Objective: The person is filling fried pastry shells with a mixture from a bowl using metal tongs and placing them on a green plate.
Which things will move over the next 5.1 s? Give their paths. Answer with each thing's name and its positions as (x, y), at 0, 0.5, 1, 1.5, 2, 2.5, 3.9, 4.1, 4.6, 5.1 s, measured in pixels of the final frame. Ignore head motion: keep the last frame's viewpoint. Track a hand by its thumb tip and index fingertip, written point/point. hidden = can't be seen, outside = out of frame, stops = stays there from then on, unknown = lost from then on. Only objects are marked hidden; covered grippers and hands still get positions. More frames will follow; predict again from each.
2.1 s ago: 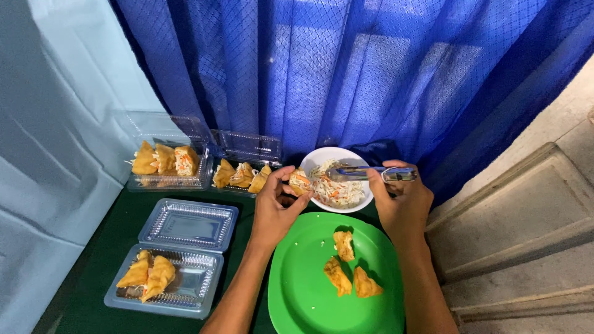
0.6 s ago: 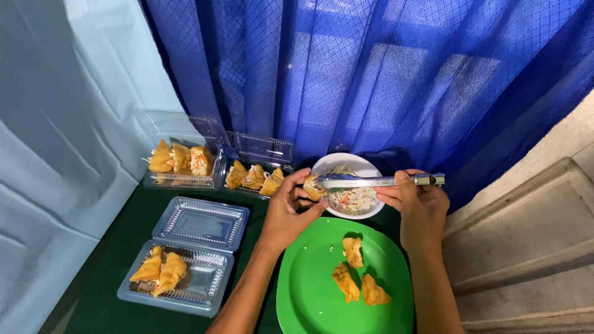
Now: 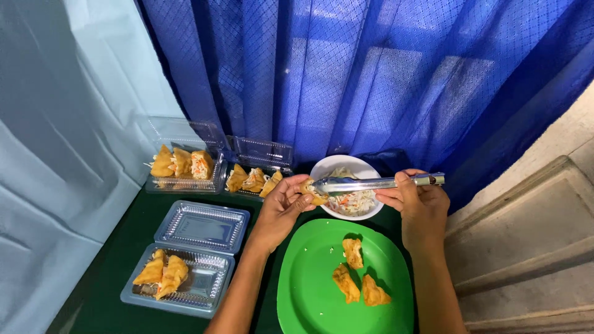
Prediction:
metal tongs: (377, 184) (375, 183) (374, 185) (385, 179) (379, 183) (391, 176) (381, 185) (390, 180) (391, 181) (372, 182)
fried pastry shell: (314, 193) (315, 192) (314, 193) (316, 191) (315, 193) (319, 192) (320, 194) (321, 192) (320, 191) (306, 183)
left hand: (310, 197)/(307, 175) (315, 202)/(310, 178) (321, 204)/(314, 179) (317, 203)/(309, 182) (318, 204)/(310, 182) (319, 203)/(310, 176) (319, 201)/(315, 177) (319, 201)/(312, 175) (320, 202)/(311, 176) (306, 190)/(294, 166)
right hand: (401, 173)/(403, 175) (404, 172)/(403, 176) (396, 171)/(400, 174) (414, 172)/(414, 174) (401, 172)/(405, 173) (420, 172)/(422, 171) (392, 186)/(400, 180) (409, 178)/(413, 174) (416, 175)/(417, 173) (375, 185)/(390, 178)

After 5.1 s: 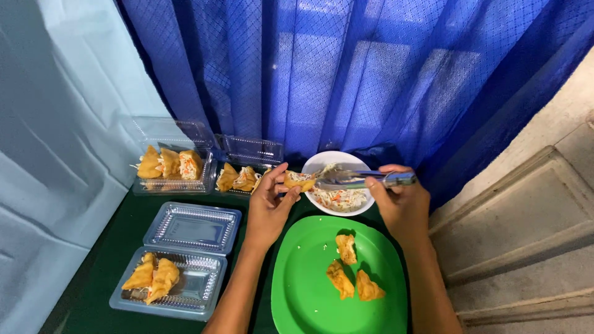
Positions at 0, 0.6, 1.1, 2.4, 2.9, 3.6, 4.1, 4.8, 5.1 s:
metal tongs: (365, 179) (368, 177) (390, 175) (366, 181) (371, 176) (385, 176) (398, 173) (374, 177) (377, 176)
right hand: (368, 182)/(382, 175) (373, 179)/(384, 177) (399, 173)/(414, 173) (363, 184)/(376, 179) (369, 180)/(379, 173) (389, 175)/(401, 172) (406, 169)/(415, 169) (396, 175)/(402, 171) (401, 176)/(407, 170)

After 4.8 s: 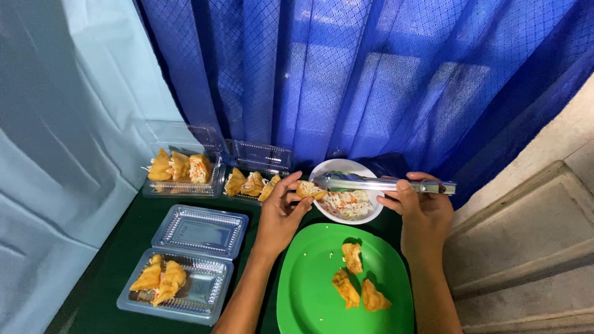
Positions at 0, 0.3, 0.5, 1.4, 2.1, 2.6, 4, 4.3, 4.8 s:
metal tongs: (382, 185) (385, 183) (380, 186) (385, 185) (381, 184) (393, 184) (381, 187) (368, 193) (376, 191)
right hand: (405, 183)/(410, 179) (410, 184)/(415, 179) (396, 182)/(402, 179) (407, 181)/(411, 176) (381, 186)/(395, 180) (392, 181)/(410, 178) (388, 185)/(400, 182) (363, 199)/(376, 188) (368, 197)/(382, 186)

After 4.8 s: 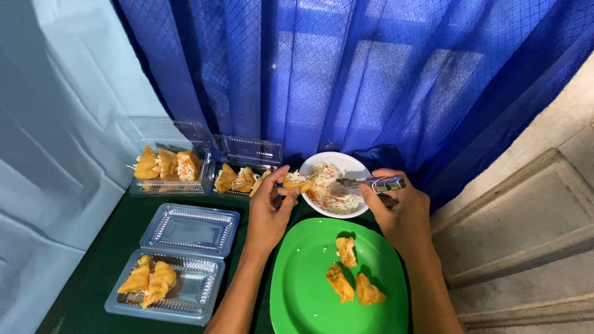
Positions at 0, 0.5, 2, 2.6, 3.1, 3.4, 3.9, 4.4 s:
metal tongs: (366, 185) (390, 175) (394, 175) (383, 177) (375, 182) (377, 177) (369, 183) (373, 183)
left hand: (297, 192)/(288, 169) (295, 192)/(286, 169) (299, 194)/(290, 171) (304, 197)/(293, 170) (305, 197)/(295, 170) (305, 197)/(294, 171) (305, 198)/(297, 171) (305, 200)/(302, 172)
right hand: (358, 191)/(372, 180) (390, 175)/(405, 169) (421, 173)/(424, 169) (410, 174)/(414, 171) (393, 176)/(399, 172) (406, 174)/(410, 169) (388, 177)/(393, 172) (390, 176)/(396, 171)

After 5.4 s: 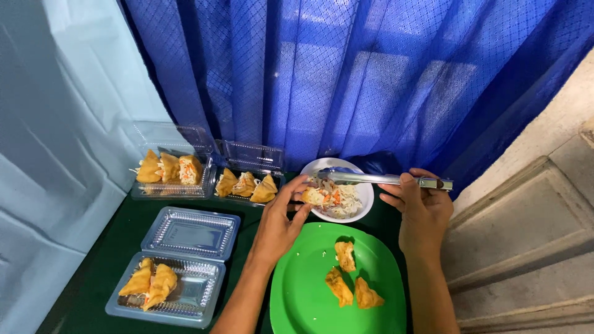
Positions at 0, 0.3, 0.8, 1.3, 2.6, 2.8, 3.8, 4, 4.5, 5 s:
metal tongs: (382, 179) (395, 178) (416, 177) (412, 177) (374, 187) (380, 185) (376, 186) (390, 183) (389, 183) (380, 186)
right hand: (407, 177)/(412, 174) (420, 175)/(425, 174) (426, 174)/(443, 173) (426, 173)/(438, 174) (393, 179)/(397, 174) (406, 179)/(409, 175) (396, 180)/(403, 173) (415, 179)/(420, 173) (416, 179)/(420, 174) (404, 182)/(409, 176)

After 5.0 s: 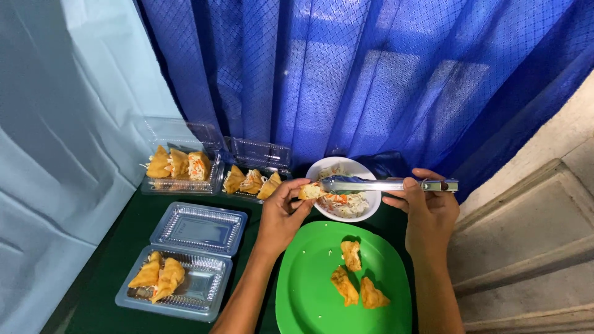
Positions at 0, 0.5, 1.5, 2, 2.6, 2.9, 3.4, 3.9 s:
metal tongs: (387, 185) (388, 184) (388, 185) (386, 186) (383, 190) (386, 189) (392, 184) (398, 178)
left hand: (318, 202)/(312, 180) (319, 206)/(312, 178) (313, 199)/(307, 168) (314, 200)/(307, 168) (313, 203)/(311, 178) (313, 203)/(311, 178) (314, 202)/(311, 176) (311, 200)/(306, 177)
right hand: (412, 181)/(417, 175) (416, 179)/(418, 174) (413, 179)/(417, 174) (413, 182)/(419, 174) (403, 186)/(407, 182) (411, 184)/(413, 177) (423, 180)/(426, 174) (427, 178)/(430, 174)

